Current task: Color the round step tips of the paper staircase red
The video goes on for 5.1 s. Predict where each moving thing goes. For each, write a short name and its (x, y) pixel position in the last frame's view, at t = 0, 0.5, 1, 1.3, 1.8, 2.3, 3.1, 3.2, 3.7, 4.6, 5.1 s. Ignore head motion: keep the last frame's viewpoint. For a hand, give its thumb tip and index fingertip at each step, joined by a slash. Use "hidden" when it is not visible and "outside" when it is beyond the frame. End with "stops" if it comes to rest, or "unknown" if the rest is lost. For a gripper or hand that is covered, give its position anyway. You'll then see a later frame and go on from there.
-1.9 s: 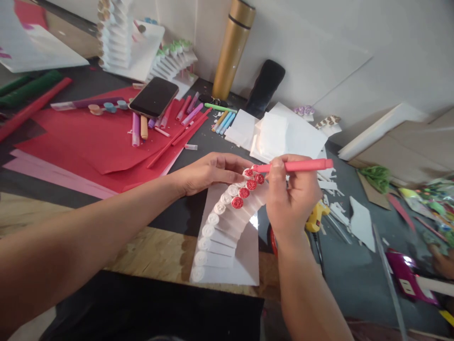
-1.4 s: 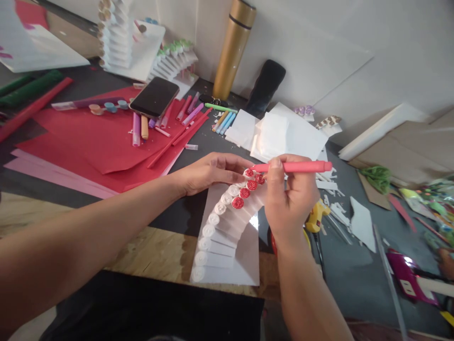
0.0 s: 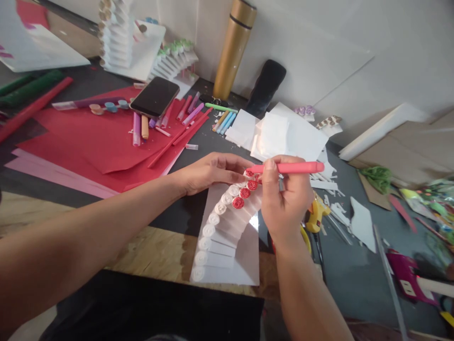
red felt-tip marker: (287, 168) (290, 167) (289, 169) (287, 170) (286, 171) (290, 171) (316, 160) (321, 156) (304, 172) (297, 174) (296, 171)
right hand: (269, 168)/(268, 164) (270, 167)/(270, 164) (269, 168)/(269, 165) (267, 169)/(267, 166) (268, 170)/(267, 169) (271, 171)/(270, 170) (302, 156)/(292, 161) (304, 152)/(293, 158) (291, 168)/(282, 169) (283, 170)/(277, 169) (283, 168)/(277, 167)

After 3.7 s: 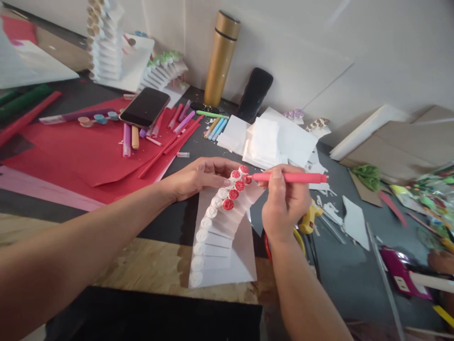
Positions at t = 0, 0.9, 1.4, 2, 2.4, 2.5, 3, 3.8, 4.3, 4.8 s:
red felt-tip marker: (288, 177) (283, 179) (281, 177) (281, 175) (278, 175) (278, 175) (278, 174) (296, 164) (271, 152) (271, 155)
right hand: (276, 174)/(268, 175) (269, 176)/(264, 175) (269, 174)/(264, 173) (269, 173)/(264, 172) (268, 172)/(262, 171) (267, 173)/(262, 171) (266, 172)/(262, 170) (279, 161)/(272, 162) (259, 152)/(254, 156) (259, 155)/(254, 158)

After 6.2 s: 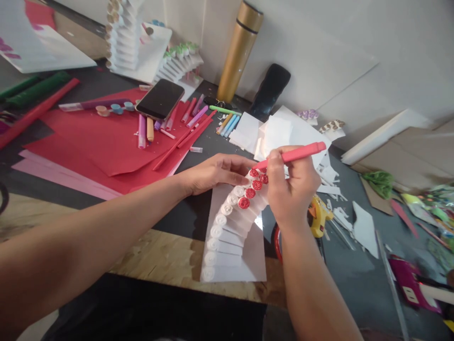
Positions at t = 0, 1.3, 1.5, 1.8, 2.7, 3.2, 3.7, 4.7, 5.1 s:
red felt-tip marker: (289, 156) (288, 159) (288, 160) (290, 162) (295, 164) (298, 164) (299, 164) (290, 166) (298, 164)
right hand: (275, 157)/(271, 156) (272, 160)/(268, 160) (272, 161)/(267, 161) (274, 163)/(268, 164) (279, 164)/(274, 166) (282, 164)/(276, 165) (283, 165)/(276, 167) (274, 163)/(270, 164) (284, 161)/(277, 161)

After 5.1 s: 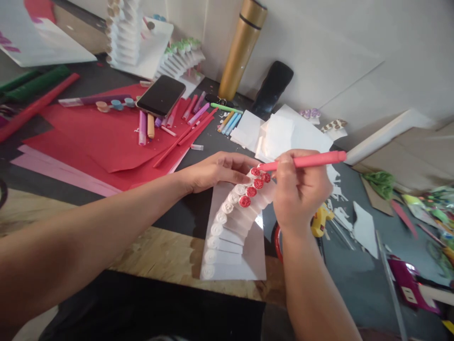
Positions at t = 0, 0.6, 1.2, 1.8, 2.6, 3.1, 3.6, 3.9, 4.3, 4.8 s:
red felt-tip marker: (301, 162) (315, 157) (303, 162) (299, 163) (293, 160) (293, 160) (292, 162) (314, 159) (338, 150) (314, 163)
white paper staircase with red round tips on a base sheet: (234, 224) (232, 233) (232, 234) (232, 234) (230, 235) (230, 235) (230, 235) (231, 234) (239, 225) (244, 217)
left hand: (251, 183)/(268, 168) (246, 189)/(264, 175) (250, 192)/(268, 178) (250, 192)/(267, 180) (251, 192)/(266, 182) (251, 192)/(265, 182) (251, 192)/(266, 183) (251, 196)/(271, 180) (249, 190)/(266, 168) (251, 180)/(263, 160)
right hand: (286, 159)/(279, 159) (307, 151)/(299, 157) (290, 160)/(282, 163) (286, 161)/(279, 165) (276, 161)/(272, 163) (276, 162)/(273, 165) (275, 163)/(271, 166) (297, 157)/(287, 160) (323, 144)/(312, 151) (301, 159)/(290, 159)

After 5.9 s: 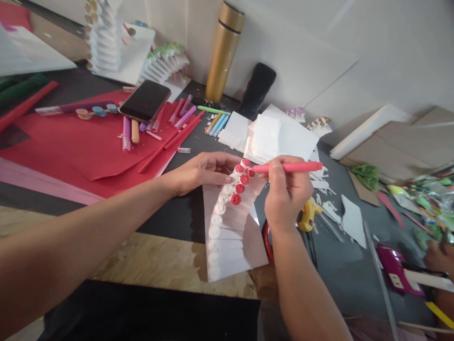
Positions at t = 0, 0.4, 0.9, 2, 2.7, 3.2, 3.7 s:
red felt-tip marker: (285, 168) (281, 167) (282, 167) (280, 171) (278, 176) (275, 175) (279, 175)
right hand: (274, 162)/(270, 165) (273, 162)/(269, 165) (273, 162)/(269, 164) (268, 167)/(264, 169) (263, 171)/(261, 172) stops

